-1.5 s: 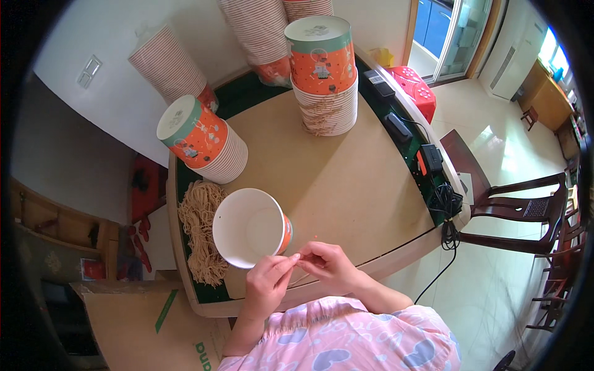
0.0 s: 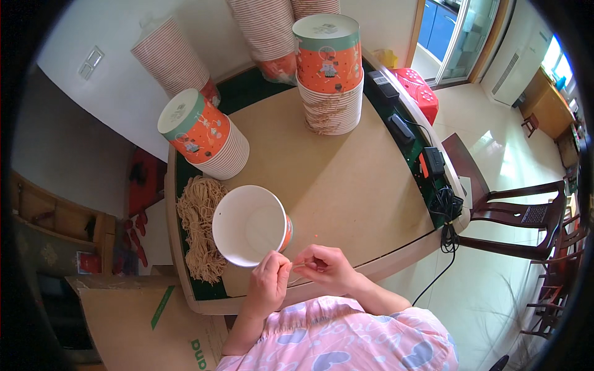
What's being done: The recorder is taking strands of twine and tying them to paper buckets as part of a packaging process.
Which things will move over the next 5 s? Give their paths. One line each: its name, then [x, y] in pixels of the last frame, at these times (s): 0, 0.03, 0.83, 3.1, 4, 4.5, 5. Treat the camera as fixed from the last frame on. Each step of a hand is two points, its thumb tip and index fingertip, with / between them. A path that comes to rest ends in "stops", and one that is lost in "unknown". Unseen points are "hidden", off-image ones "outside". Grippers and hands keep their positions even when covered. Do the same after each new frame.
orange paper bucket with white interior: [251, 225] [251, 225] [251, 225] [247, 224] [259, 208] [259, 214] [261, 215]
strand of tan twine: [297, 266] [297, 266] [297, 269] [282, 239] [293, 249] [270, 238] [269, 245]
left hand: [288, 264]/[285, 266] [288, 264]/[285, 266] [287, 262]/[285, 260] [279, 236]/[276, 233] [295, 213]/[285, 191] [253, 250]/[255, 236] [205, 280]/[198, 276]
right hand: [297, 269]/[297, 264] [297, 269]/[297, 263] [298, 260]/[300, 258] [287, 238]/[279, 221] [302, 215]/[289, 198] [298, 217]/[293, 213] [298, 219]/[292, 214]

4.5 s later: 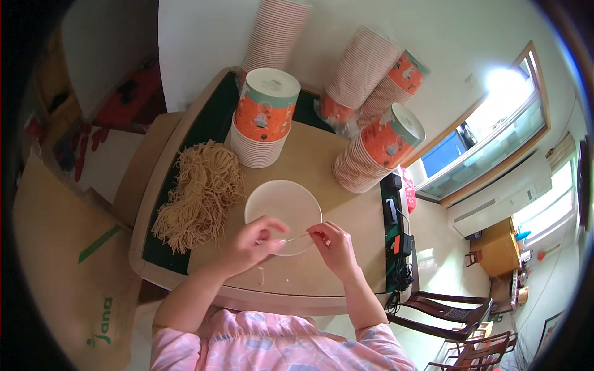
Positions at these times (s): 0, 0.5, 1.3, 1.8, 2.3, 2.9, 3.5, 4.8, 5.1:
orange paper bucket with white interior: [283, 215] [284, 217] [289, 217] [292, 218] [292, 219] [294, 218] [292, 218] [282, 226] [281, 229]
strand of tan twine: [290, 240] [273, 245] [309, 240] [310, 241] [308, 244] [310, 243] [312, 240] [319, 239] [320, 243]
left hand: [281, 243]/[286, 232] [178, 245]/[174, 237] [316, 231]/[315, 235] [320, 233]/[313, 241] [318, 239]/[313, 245] [320, 235]/[314, 243] [319, 232]/[316, 238] [317, 235]/[318, 241] [320, 238]/[320, 244]
right hand: [315, 235]/[313, 230] [314, 236]/[312, 230] [322, 236]/[320, 232] [316, 246]/[317, 244] unknown

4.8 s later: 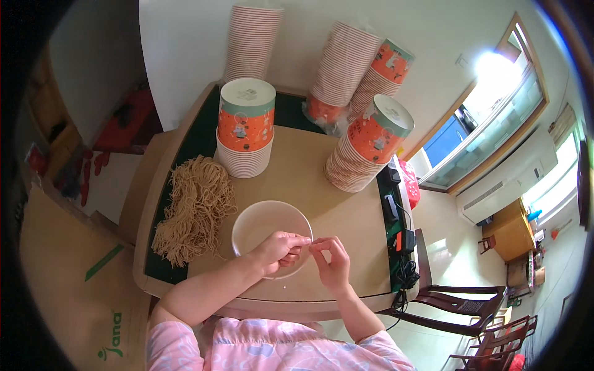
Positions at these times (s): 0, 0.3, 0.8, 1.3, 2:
strand of tan twine: [309, 244] [310, 248] [309, 254] stops
left hand: [306, 240]/[308, 246] [309, 243]/[310, 249] [305, 260]/[305, 256] [303, 262]/[301, 259] [302, 262]/[300, 260]

